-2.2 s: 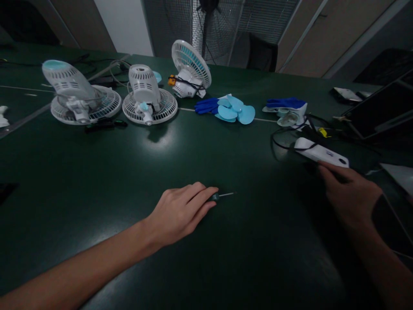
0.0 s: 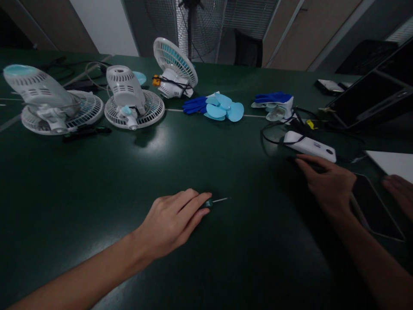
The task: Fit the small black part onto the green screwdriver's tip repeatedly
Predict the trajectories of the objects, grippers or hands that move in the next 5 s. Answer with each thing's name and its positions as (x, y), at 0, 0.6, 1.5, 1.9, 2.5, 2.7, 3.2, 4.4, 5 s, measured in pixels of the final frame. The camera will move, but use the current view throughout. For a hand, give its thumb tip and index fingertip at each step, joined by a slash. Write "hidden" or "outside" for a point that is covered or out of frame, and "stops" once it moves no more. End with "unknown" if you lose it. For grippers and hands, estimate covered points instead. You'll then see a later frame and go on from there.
green-handled screwdriver: (208, 203) (208, 203) (208, 203) (208, 204) (207, 203) (207, 202) (207, 201) (206, 215) (211, 208)
small black part: (293, 161) (293, 161) (293, 161) (293, 161) (293, 161) (293, 161) (289, 164) (232, 216) (227, 216)
left hand: (204, 213)/(212, 195) (204, 213)/(211, 194) (203, 213)/(211, 196) (203, 213)/(212, 195) (203, 213)/(211, 195) (202, 212)/(210, 195) (201, 211)/(209, 193) (202, 221)/(212, 210) (205, 217)/(214, 200)
right hand: (300, 161)/(301, 155) (300, 160)/(299, 157) (299, 162)/(300, 158) (297, 163)/(299, 162) (300, 162)/(300, 160) (300, 163)/(300, 160) (289, 168)/(291, 162) (236, 220)/(228, 213) (234, 221)/(226, 213)

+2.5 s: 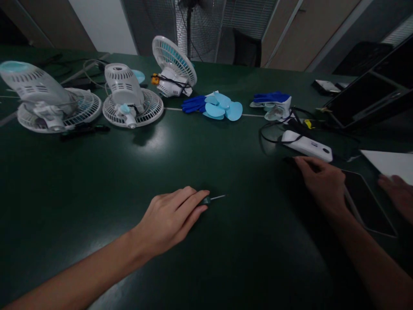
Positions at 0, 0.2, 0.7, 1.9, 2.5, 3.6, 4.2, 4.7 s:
green-handled screwdriver: (206, 201) (206, 200) (205, 199) (204, 213) (209, 205) (210, 207) (207, 203) (205, 200)
small black part: (289, 161) (289, 161) (286, 162) (230, 213) (226, 213) (225, 214) (282, 164) (287, 164)
left hand: (202, 210)/(209, 193) (201, 210)/(208, 192) (200, 208)/(208, 191) (200, 218)/(210, 208) (203, 215)/(212, 197) (205, 215)/(213, 199) (202, 212)/(210, 196) (201, 209)/(209, 194)
right hand: (298, 161)/(297, 158) (297, 162)/(297, 159) (286, 166)/(289, 160) (234, 217)/(226, 211) (232, 219)/(225, 210) (232, 222)/(224, 208) (281, 171)/(283, 163) (299, 183)/(301, 179)

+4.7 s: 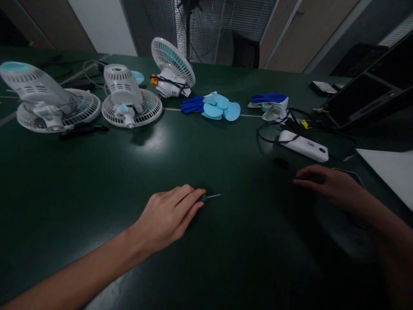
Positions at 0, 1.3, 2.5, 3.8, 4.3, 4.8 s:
right hand: (296, 182)/(298, 178) (293, 164)/(291, 157) (286, 161)/(285, 155) (295, 166)/(289, 161) (291, 170)/(294, 166) (295, 167)/(291, 157)

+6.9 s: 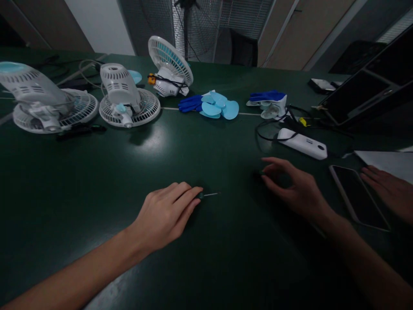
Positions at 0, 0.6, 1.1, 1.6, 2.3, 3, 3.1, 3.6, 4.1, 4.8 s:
green-handled screwdriver: (199, 196) (201, 208) (202, 208) (204, 203) (203, 202) (200, 197) stops
small black part: (263, 175) (225, 209) (224, 209) (222, 210) (274, 160) (286, 156) stops
left hand: (195, 204)/(203, 190) (195, 213)/(205, 202) (197, 216)/(208, 203) (198, 211)/(207, 194) (197, 210)/(206, 193) (196, 207)/(203, 190) stops
right hand: (266, 181)/(265, 159) (234, 216)/(223, 201) (233, 216)/(222, 201) (232, 217)/(221, 205) (275, 167)/(275, 159) (297, 173)/(300, 169) (295, 173)/(298, 167) (294, 170)/(296, 167) (302, 168)/(299, 163) (302, 155)/(305, 148)

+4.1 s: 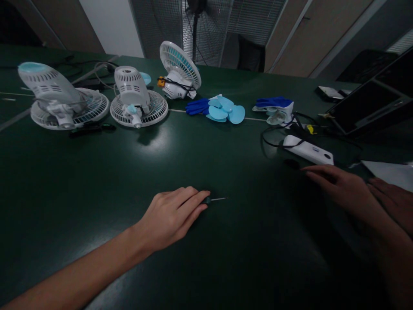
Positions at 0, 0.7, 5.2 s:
right hand: (308, 176)/(305, 171) (308, 163)/(312, 156) (295, 165)/(294, 158)

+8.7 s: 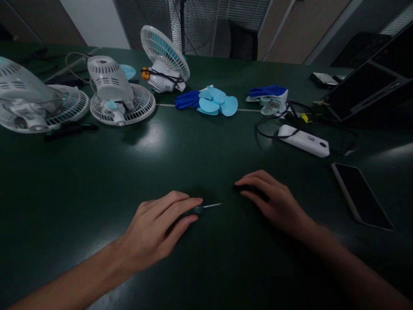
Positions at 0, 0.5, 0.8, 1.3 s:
small black part: (239, 188) (283, 157) stops
right hand: (248, 194)/(237, 184) (287, 163)/(288, 150) (299, 164)/(301, 162) (305, 159)/(307, 156)

